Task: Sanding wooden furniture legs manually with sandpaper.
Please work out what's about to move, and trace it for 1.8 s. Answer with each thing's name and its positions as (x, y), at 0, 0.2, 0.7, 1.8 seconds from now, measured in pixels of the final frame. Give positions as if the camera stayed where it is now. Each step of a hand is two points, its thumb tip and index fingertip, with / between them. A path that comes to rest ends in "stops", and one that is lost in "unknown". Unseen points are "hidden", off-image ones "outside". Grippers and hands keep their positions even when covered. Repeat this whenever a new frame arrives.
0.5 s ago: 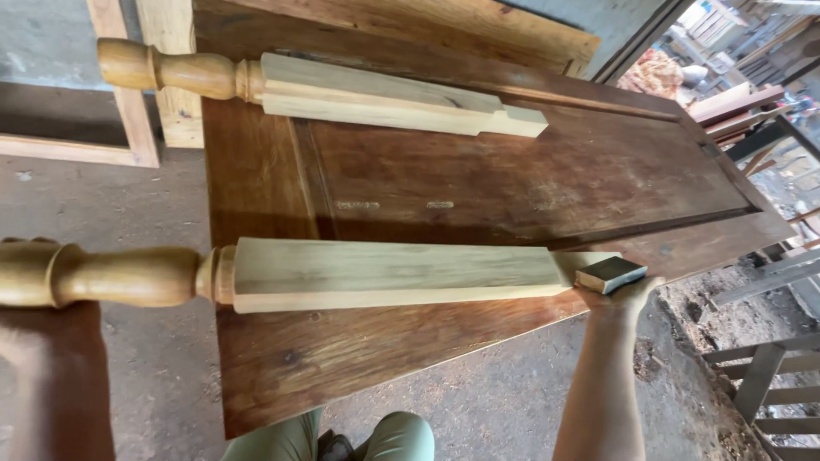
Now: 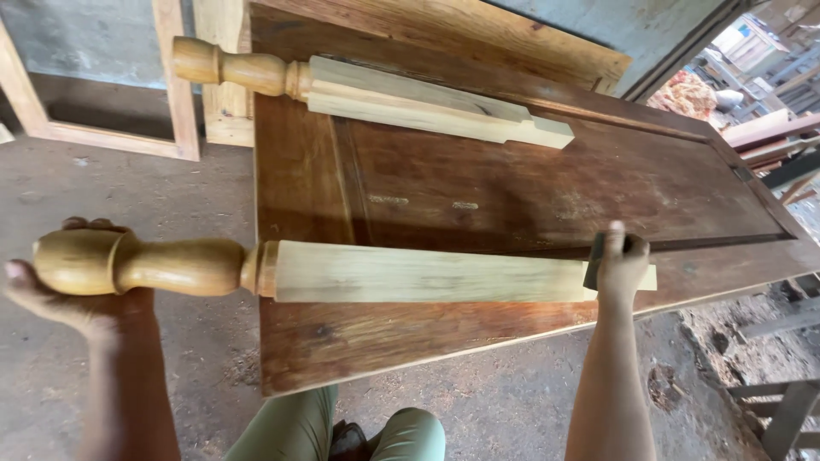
wooden furniture leg with turned end: (351, 271) (356, 270) (357, 290) (364, 285)
dark sanding block: (597, 261) (572, 263) (589, 256) (574, 272)
left hand: (11, 267)/(68, 236) (3, 271)/(53, 237) (6, 275)/(45, 254) (81, 255)/(83, 223)
right hand: (625, 224)/(623, 238) (562, 232)/(588, 245) (564, 239)/(595, 255) (551, 262)/(588, 267)

